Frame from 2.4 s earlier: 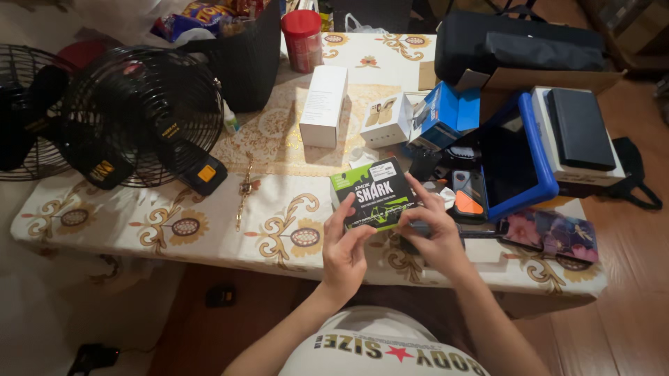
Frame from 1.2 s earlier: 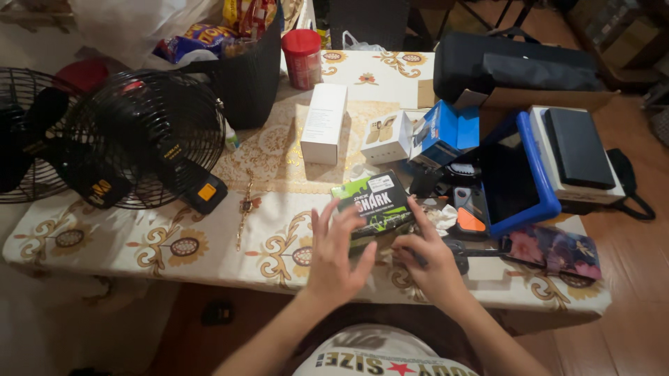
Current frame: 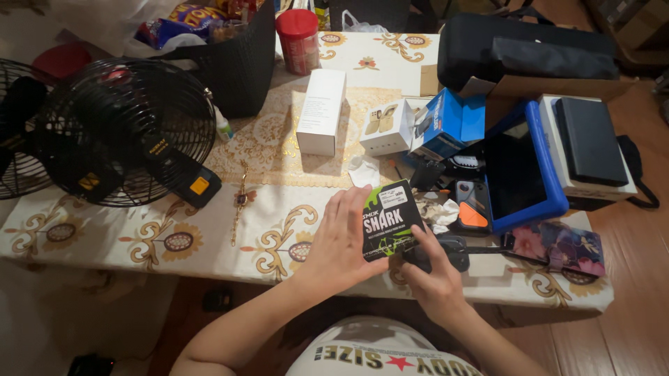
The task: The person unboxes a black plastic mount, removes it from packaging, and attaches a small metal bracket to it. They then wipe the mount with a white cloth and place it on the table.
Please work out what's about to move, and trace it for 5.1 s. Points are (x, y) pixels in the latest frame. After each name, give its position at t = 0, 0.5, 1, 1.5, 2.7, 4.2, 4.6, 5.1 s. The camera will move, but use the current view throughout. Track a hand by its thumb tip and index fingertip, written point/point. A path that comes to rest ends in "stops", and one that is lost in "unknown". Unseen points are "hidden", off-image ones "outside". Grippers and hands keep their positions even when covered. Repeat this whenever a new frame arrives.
black and green Shark cardboard box: (385, 221) (372, 215) (365, 210) (359, 213) (356, 206) (313, 186) (300, 174) (290, 170)
dark foam packing insert: hidden hidden hidden hidden (357, 194) (384, 152) (391, 187) (374, 200)
black clamp mount with silver knob: hidden hidden hidden hidden (360, 206) (421, 148) (426, 169) (411, 177)
left hand: (391, 261)/(366, 188) (368, 191)/(357, 179) (328, 140)/(314, 119) (350, 194)/(344, 189) (353, 254)/(319, 178) (324, 233)/(277, 163) (312, 220)/(257, 171) (306, 216)/(243, 185)
right hand: (405, 269)/(402, 264) (394, 260)/(392, 256) (384, 265)/(397, 249) (376, 199)/(394, 176) (383, 223)/(383, 214) (445, 159)/(442, 155) (444, 176)/(443, 171) (425, 193)/(427, 189)

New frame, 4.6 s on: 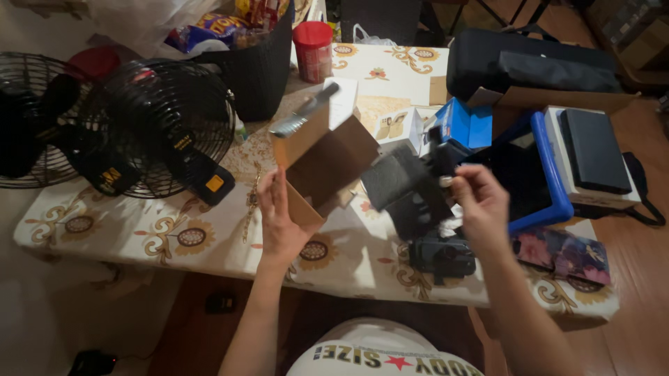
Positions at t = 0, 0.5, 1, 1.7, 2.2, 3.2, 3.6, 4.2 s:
black and green Shark cardboard box: (319, 172) (309, 169) (310, 151) (401, 40) (395, 62) (393, 86) stops
dark foam packing insert: (402, 189) (386, 202) (374, 194) (376, 193) (373, 179) (373, 185) (371, 186) (394, 187)
black clamp mount with silver knob: (437, 172) (422, 180) (401, 194) (395, 187) (389, 180) (394, 187) (392, 194) (378, 207)
left hand: (325, 219)/(278, 168) (320, 215)/(264, 181) (330, 204)/(261, 156) (378, 71)/(375, 14) (374, 81)/(377, 38) (371, 204)/(352, 145) (378, 203)/(366, 141) (364, 181)/(356, 132)
right hand: (455, 179)/(454, 175) (435, 196)/(437, 192) (420, 209)/(423, 203) (411, 205)/(414, 200) (406, 195)/(410, 189) (415, 188)/(411, 187) (409, 199)/(406, 199) (399, 207)/(411, 159)

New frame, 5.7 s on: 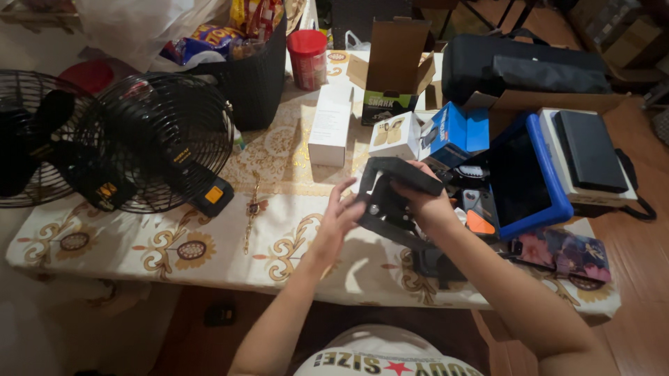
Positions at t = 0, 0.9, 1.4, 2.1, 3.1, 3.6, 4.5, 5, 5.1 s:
dark foam packing insert: (397, 201) (390, 215) (385, 207) (387, 214) (378, 205) (373, 197) (316, 175) (315, 150) (323, 147)
black clamp mount with silver knob: (391, 205) (386, 214) (380, 208) (387, 218) (381, 219) (380, 210) (410, 158) (379, 227) (379, 225)
left hand: (366, 213)/(355, 182) (356, 195)/(371, 184) (355, 188)/(370, 188) (376, 196)/(368, 176) (367, 188)/(362, 175) (358, 187)/(349, 179) (305, 178)/(307, 176) (304, 168)/(305, 163) (312, 163)/(310, 157)
right hand: (395, 184)/(400, 167) (400, 178)/(395, 155) (394, 180)/(385, 170) (394, 179)/(388, 174) (377, 190)/(375, 173) (399, 220)/(409, 199) (424, 180)/(427, 163) (394, 221)/(393, 215) (396, 222)/(392, 213)

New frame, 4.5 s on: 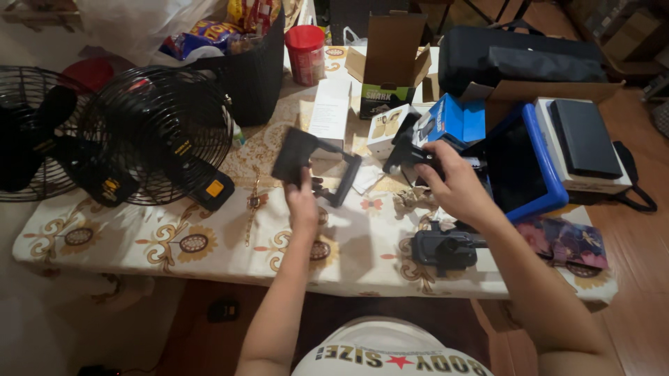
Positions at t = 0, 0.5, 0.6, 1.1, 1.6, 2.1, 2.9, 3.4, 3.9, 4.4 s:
dark foam packing insert: (316, 167) (315, 143) (323, 139) (388, 63) (392, 44) (397, 40) (398, 67) stops
black clamp mount with silver knob: (409, 149) (378, 219) (378, 217) (388, 218) (388, 218) (388, 218) (388, 218) (393, 189) (375, 187) (374, 177)
left hand: (305, 170)/(307, 168) (304, 160)/(305, 156) (312, 155)/(310, 149) (372, 79)/(361, 72) (380, 65)/(367, 49) (386, 67)/(375, 34) (391, 91)/(381, 58) (395, 212)/(387, 160) (383, 207)/(374, 164) (366, 169)/(377, 160)
right hand: (421, 169)/(424, 152) (393, 211)/(391, 205) (394, 212)/(391, 203) (413, 94)/(434, 35) (413, 71)/(417, 32) (407, 51)/(411, 18) (424, 79)/(421, 60) (437, 182)/(433, 152) (434, 174)/(430, 172) (455, 195)/(457, 173)

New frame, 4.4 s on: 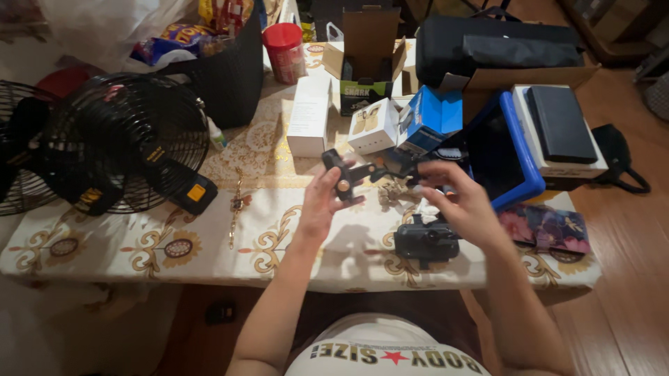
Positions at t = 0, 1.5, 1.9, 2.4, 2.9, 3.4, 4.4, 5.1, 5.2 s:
black clamp mount with silver knob: (350, 175) (314, 171) (305, 169) (310, 169) (311, 168) (312, 164) (365, 181) (350, 179) (353, 180)
dark grey phone holder with long arm: (426, 241) (420, 199) (424, 150) (418, 180) (393, 204) (369, 217) (388, 221) stops
left hand: (333, 171)/(346, 161) (291, 168)/(312, 156) (280, 167)/(301, 150) (293, 167)/(306, 150) (288, 166)/(307, 150) (290, 163)/(306, 146) (352, 185)/(364, 165) (330, 176)/(345, 155) (332, 178)/(345, 154)
right hand: (422, 192)/(424, 170) (410, 187)/(404, 173) (457, 127)/(431, 128) (417, 215)/(436, 178) (421, 253)/(380, 232) (403, 248)/(374, 250) (405, 153)/(394, 166) (388, 219)/(380, 209) (382, 225)/(374, 214)

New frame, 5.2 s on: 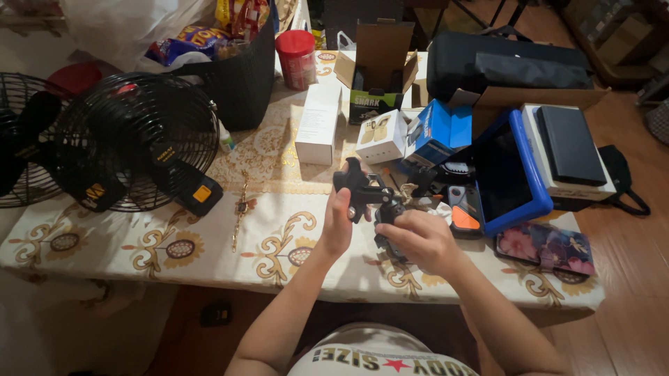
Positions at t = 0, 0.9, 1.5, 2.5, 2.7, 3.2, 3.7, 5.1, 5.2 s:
black clamp mount with silver knob: (360, 189) (354, 188) (376, 199) (390, 173) (394, 171) (402, 166) (389, 176) (375, 164) (377, 164)
left hand: (341, 187)/(354, 164) (326, 189)/(360, 155) (351, 179)/(369, 182) (380, 199)/(370, 179) (379, 200)/(368, 178) (380, 205)/(370, 186) (380, 200)/(381, 189) (352, 151)/(367, 140) (358, 157)/(367, 140)
right hand: (389, 237)/(382, 225) (382, 250)/(369, 239) (388, 203)/(388, 182) (394, 193)/(404, 179) (395, 196)/(409, 177) (408, 179)/(416, 166) (402, 182)/(401, 173) (394, 197)/(409, 176) (386, 199)/(405, 177)

